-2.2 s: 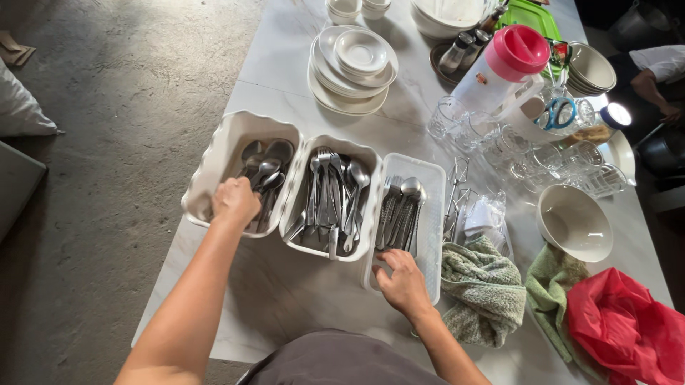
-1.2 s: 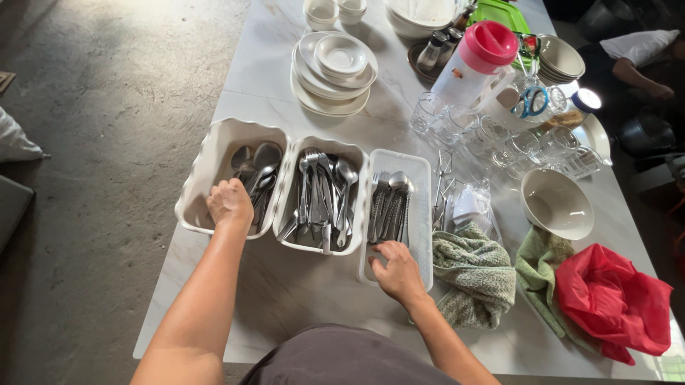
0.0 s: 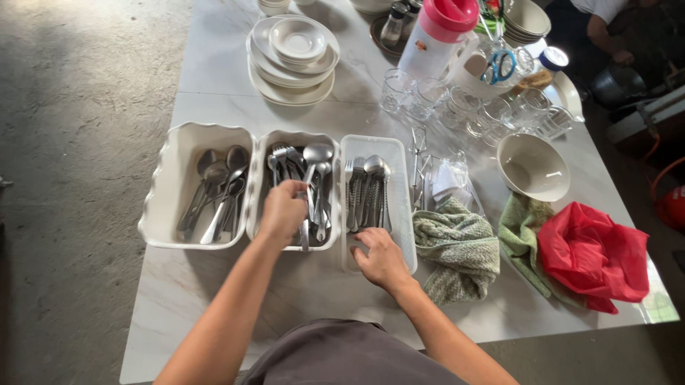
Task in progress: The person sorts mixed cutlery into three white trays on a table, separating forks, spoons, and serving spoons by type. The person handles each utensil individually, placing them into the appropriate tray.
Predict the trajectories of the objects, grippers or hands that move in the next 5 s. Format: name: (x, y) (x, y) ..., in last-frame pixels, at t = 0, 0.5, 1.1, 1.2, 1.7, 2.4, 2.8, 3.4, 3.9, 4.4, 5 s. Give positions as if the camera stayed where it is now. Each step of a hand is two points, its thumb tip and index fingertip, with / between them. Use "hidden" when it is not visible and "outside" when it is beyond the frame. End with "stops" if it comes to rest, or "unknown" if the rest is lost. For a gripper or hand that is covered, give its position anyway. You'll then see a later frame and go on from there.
steel spoon: hidden hidden hidden (224, 185) (202, 200) (193, 185) (268, 177) hidden hidden hidden hidden
steel spoon: hidden hidden hidden hidden hidden hidden hidden (217, 189) (227, 177) hidden hidden
left hand: (301, 204)/(306, 185) (256, 179)/(258, 172) (220, 208)/(217, 203) (215, 209)/(210, 207) (184, 213)/(185, 215) (191, 198)/(186, 198) (272, 185)/(270, 167) (233, 184)/(226, 185) (240, 180)/(235, 185) (253, 165)/(251, 168) (215, 208)/(215, 207)
right hand: (355, 250)/(358, 239) (355, 251)/(356, 242) (354, 250)/(356, 241) (355, 250)/(357, 241) (356, 250)/(357, 241) (355, 250)/(357, 241) (354, 250)/(356, 241) (354, 252)/(356, 243) (353, 252)/(356, 242) (352, 252)/(355, 243) (325, 224)/(328, 201)

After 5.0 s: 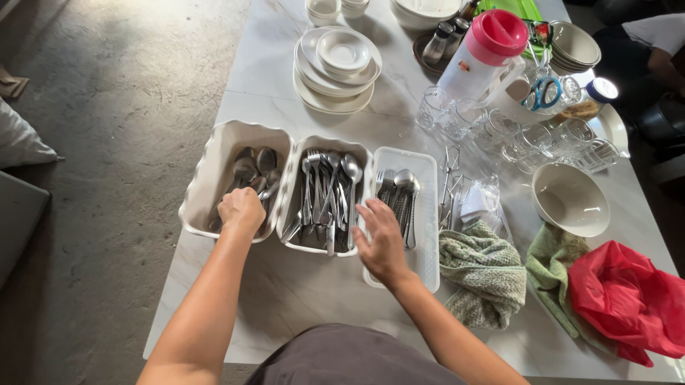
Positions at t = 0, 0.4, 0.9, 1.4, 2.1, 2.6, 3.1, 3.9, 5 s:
pair of steel spoons: (260, 188) (261, 165) (330, 200) (326, 183) (326, 173) (326, 173) (326, 173) hidden hidden
steel teaspoon: hidden hidden hidden hidden hidden hidden (249, 184) (321, 171) (321, 171)
left hand: (249, 204)/(249, 203) (257, 185)/(256, 182) (330, 214)/(334, 214) (328, 191)/(324, 191) (251, 199)/(250, 196) (255, 181)/(251, 179) (253, 197)/(251, 198) (274, 171)/(275, 173) (322, 165)/(318, 170)
right hand: (354, 230)/(360, 208) (324, 240)/(329, 220) (340, 192)/(337, 195) (345, 191)/(342, 178) (345, 193)/(345, 181) (344, 194)/(344, 183) (343, 195)/(343, 184) (343, 195)/(343, 185) (352, 192)/(349, 185)

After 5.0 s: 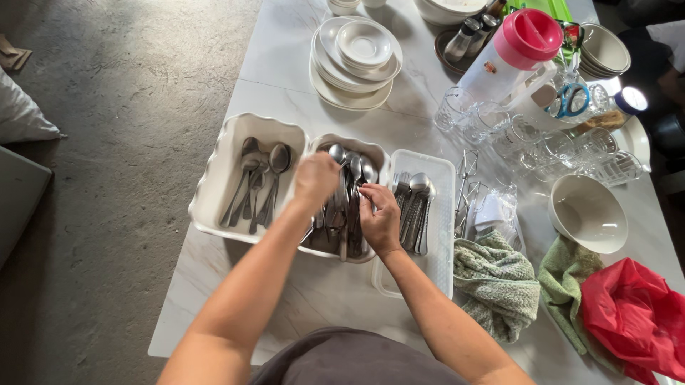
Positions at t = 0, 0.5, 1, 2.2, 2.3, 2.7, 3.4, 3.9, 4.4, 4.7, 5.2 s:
steel tablespoon: hidden (256, 178) (325, 153) hidden hidden hidden hidden hidden hidden hidden hidden
long steel spoon: hidden hidden hidden (273, 181) (274, 177) (299, 142) (347, 204) (341, 189) stops
small steel spoon: hidden hidden (254, 192) (254, 192) (254, 192) (254, 192) (254, 192) (254, 192) (253, 196) (277, 166) (348, 184)
left hand: (333, 165)/(329, 170) (250, 189)/(247, 187) (329, 175)/(324, 173) (274, 189)/(273, 188) (274, 190)/(274, 188) (303, 172)/(300, 170) (340, 205)/(328, 207) (252, 204)/(252, 204) (258, 201)/(260, 199) (284, 178)/(278, 179) (305, 165)/(297, 175)
right hand: (364, 198)/(361, 191) (363, 199)/(361, 192) (363, 197)/(360, 191) (363, 198)/(361, 192) (363, 198)/(360, 191) (367, 197)/(364, 190) (372, 195)/(373, 180) stops

